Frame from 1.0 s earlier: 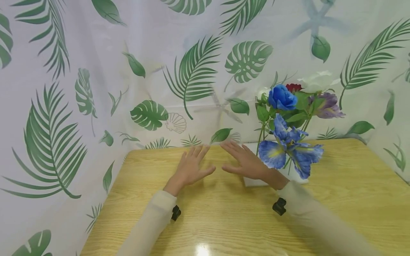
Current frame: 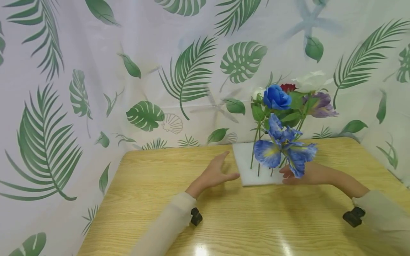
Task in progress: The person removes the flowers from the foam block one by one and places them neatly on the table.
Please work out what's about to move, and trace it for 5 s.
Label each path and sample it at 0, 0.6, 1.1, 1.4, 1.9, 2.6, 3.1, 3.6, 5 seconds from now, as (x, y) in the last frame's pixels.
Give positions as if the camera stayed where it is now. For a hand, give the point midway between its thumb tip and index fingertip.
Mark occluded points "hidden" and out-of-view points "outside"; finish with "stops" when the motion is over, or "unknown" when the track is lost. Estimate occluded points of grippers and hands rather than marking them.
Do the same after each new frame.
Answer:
white foam block: (267, 164) (267, 164) (266, 164) (266, 163) (264, 164) (256, 165) (252, 165) stops
blue iris flower: (284, 149) (284, 149) (284, 149) (284, 148) (280, 148) (267, 149) (261, 148) stops
blue rose: (270, 110) (270, 110) (270, 110) (271, 110) (269, 111) (258, 112) (252, 112) stops
left hand: (238, 159) (247, 163) (246, 166) unknown
right hand: (284, 174) (290, 161) (291, 172) (291, 171) (288, 170) (278, 165) (274, 168) stops

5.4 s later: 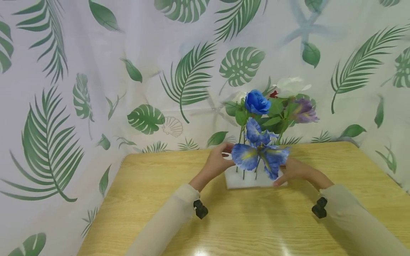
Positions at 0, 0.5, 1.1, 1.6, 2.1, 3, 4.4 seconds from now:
blue iris flower: (260, 151) (260, 151) (262, 153) (259, 147) (259, 146) (239, 136) (194, 121)
left hand: (241, 152) (252, 162) (255, 161) (259, 160) (260, 161) (251, 155) (198, 145)
right hand: (273, 167) (273, 165) (271, 163) (278, 174) (277, 173) (273, 170) (272, 169)

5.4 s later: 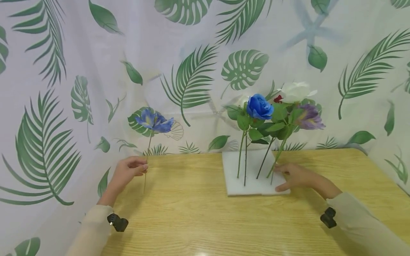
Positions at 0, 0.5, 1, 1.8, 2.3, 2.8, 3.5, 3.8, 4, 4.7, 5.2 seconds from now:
blue iris flower: (152, 133) (144, 144) (136, 154) (134, 165) stops
left hand: (159, 161) (148, 170) (141, 177) (138, 185) (139, 185) (140, 185) (141, 176) (156, 164) (170, 157) (223, 148) (240, 152)

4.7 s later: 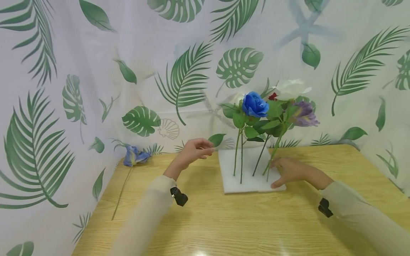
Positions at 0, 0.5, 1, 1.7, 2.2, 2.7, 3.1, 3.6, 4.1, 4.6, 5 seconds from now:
blue rose: (249, 118) (249, 118) (250, 119) (242, 124) (227, 121) (229, 118) (236, 121) (233, 123) (225, 117) (232, 121) (227, 124)
left hand: (219, 147) (236, 150) (241, 154) (242, 154) (240, 153) stops

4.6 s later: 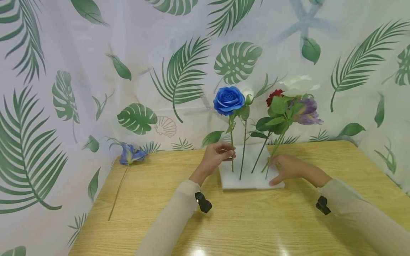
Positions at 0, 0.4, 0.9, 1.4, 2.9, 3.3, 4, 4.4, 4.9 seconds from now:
blue rose: (230, 118) (225, 121) (213, 119) (219, 123) (231, 121) (218, 118) (188, 116) (173, 123) (158, 138)
left hand: (238, 149) (237, 150) (234, 153) (236, 151) (231, 146) (222, 146) (193, 150) (175, 156) (158, 166)

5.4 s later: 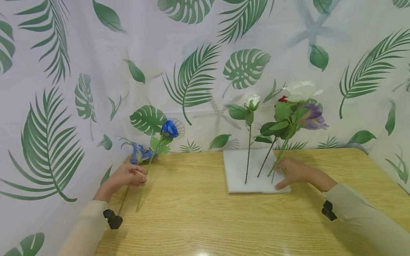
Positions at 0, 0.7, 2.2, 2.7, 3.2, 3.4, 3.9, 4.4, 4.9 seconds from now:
blue rose: (159, 146) (154, 157) (152, 165) stops
left hand: (158, 172) (154, 180) (150, 185) (151, 185) (151, 183) (151, 181) (162, 166) (193, 156) (227, 156)

